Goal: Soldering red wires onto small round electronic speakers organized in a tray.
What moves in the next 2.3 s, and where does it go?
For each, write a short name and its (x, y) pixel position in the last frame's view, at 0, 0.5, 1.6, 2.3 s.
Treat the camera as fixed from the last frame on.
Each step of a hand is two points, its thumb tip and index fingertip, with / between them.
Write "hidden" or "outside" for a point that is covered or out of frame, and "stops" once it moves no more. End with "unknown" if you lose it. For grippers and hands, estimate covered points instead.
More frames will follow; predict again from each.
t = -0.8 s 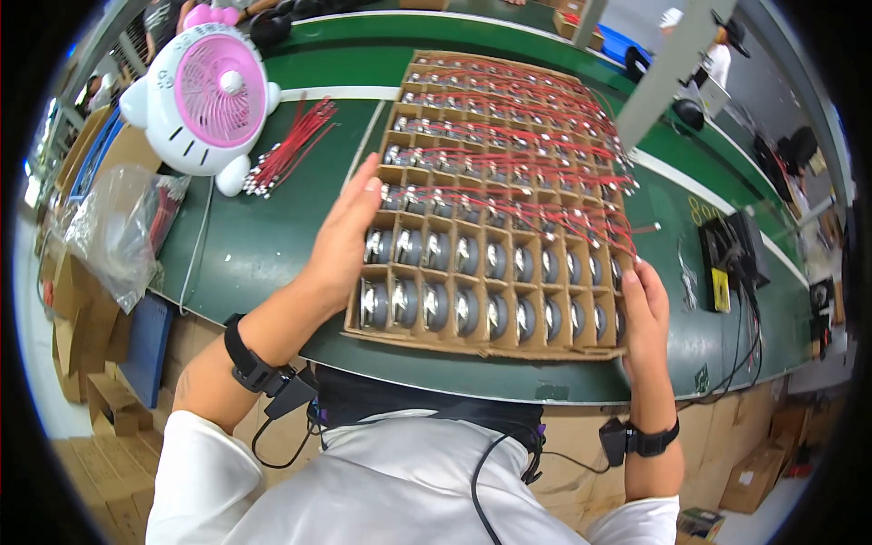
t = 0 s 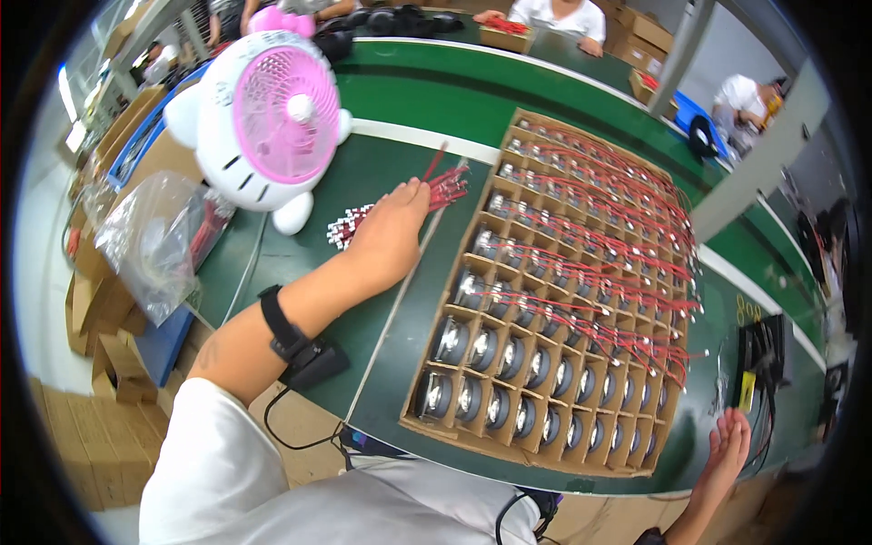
soldering iron: (766, 368) (766, 368) (763, 412) (690, 396)
single red wire lead: hidden hidden (402, 144) (417, 238)
left hand: (407, 219)/(421, 187) (384, 214)/(386, 204) (377, 176)/(381, 164) (442, 257)/(443, 248)
right hand: (742, 423)/(736, 408) (779, 382)/(768, 384) (767, 455)/(770, 430) (726, 422)/(720, 400)

